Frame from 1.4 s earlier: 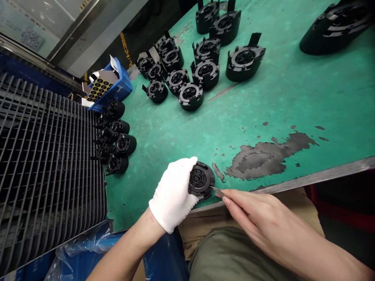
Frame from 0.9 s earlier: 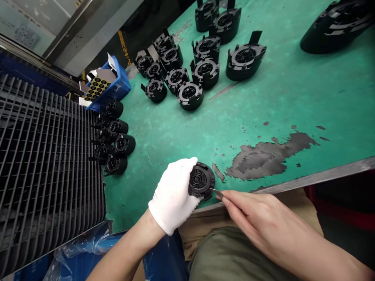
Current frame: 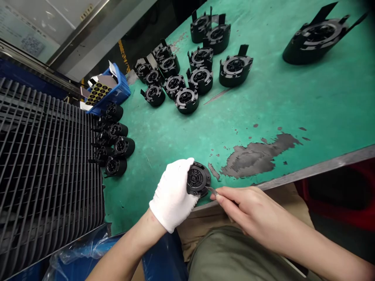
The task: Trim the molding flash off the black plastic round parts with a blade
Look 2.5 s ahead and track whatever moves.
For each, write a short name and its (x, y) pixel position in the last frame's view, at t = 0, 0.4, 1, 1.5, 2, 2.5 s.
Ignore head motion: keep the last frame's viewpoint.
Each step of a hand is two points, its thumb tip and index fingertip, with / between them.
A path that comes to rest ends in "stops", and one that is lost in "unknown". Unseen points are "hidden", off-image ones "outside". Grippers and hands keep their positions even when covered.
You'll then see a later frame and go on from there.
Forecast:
black round plastic part: (197, 180) (196, 179) (192, 181) (188, 179) stops
metal trimming blade: (214, 191) (261, 211) (204, 199) (194, 175) (193, 176) (192, 202)
left hand: (198, 185)/(194, 160) (202, 185)/(194, 160) (185, 190)/(190, 166) (186, 190)/(181, 170) stops
right hand: (215, 194)/(224, 215) (229, 174)/(218, 186) (213, 197)/(207, 206) (205, 182)/(196, 180) (202, 184)/(204, 187) (211, 204)/(198, 205)

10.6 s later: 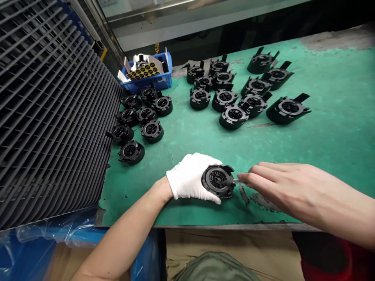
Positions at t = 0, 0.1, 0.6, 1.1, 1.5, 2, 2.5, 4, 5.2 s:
metal trimming blade: (236, 181) (239, 178) (243, 184) (233, 183) (232, 188) (234, 188) (246, 181) (239, 181) hidden
left hand: (229, 210)/(220, 178) (229, 205)/(217, 167) (227, 213)/(213, 175) (230, 209)/(222, 174) (232, 209)/(222, 176) (232, 210)/(223, 177) (230, 211)/(219, 179) (228, 213)/(218, 176) (228, 213)/(219, 176)
right hand: (256, 182)/(248, 189) (258, 186)/(248, 185) (252, 193)/(243, 183) (274, 202)/(237, 179) (267, 195)/(235, 183) (265, 192)/(242, 190) (253, 189)/(244, 179) (252, 189)/(243, 183) unknown

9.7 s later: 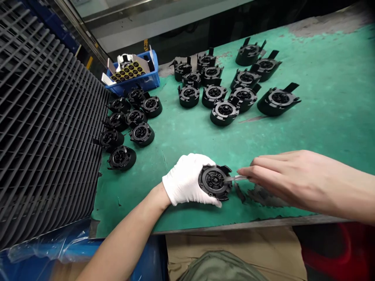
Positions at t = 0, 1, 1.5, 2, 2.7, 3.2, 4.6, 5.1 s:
black round plastic part: (215, 181) (215, 179) (215, 178) (215, 178) (216, 173) stops
metal trimming blade: (237, 178) (228, 183) (224, 182) (223, 182) (235, 178) (232, 179) (231, 179) (230, 182)
left hand: (226, 211)/(213, 175) (223, 208)/(211, 164) (223, 205)/(213, 166) (224, 206)/(212, 165) (224, 205)/(214, 155) (224, 203)/(213, 156) (225, 202)/(213, 158) (228, 204)/(211, 160)
right hand: (258, 174)/(242, 177) (246, 189)/(229, 179) (260, 195)/(227, 175) (257, 190)/(225, 174) (257, 191)/(238, 176) (261, 191)/(235, 175) (277, 197)/(235, 177) (277, 206)/(235, 182)

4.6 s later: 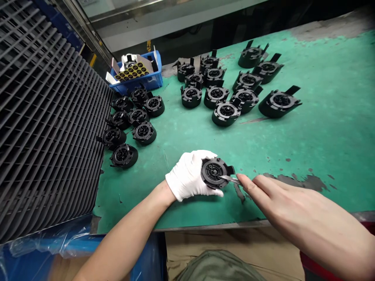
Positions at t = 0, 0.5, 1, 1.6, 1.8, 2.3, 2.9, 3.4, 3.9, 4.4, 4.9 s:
metal trimming blade: (232, 180) (231, 183) (231, 180) (230, 176) (230, 176) (228, 175) (227, 176) (228, 177) (226, 174) (234, 179) (244, 175)
left hand: (225, 202)/(214, 158) (228, 204)/(213, 160) (226, 204)/(213, 160) (225, 204)/(212, 160) (224, 203)/(212, 161) (226, 205)/(212, 161) (224, 203)/(211, 161) (223, 203)/(212, 162) (220, 200)/(210, 160) (224, 205)/(210, 160) (220, 197)/(218, 152)
right hand: (277, 198)/(236, 177) (277, 207)/(236, 182) unknown

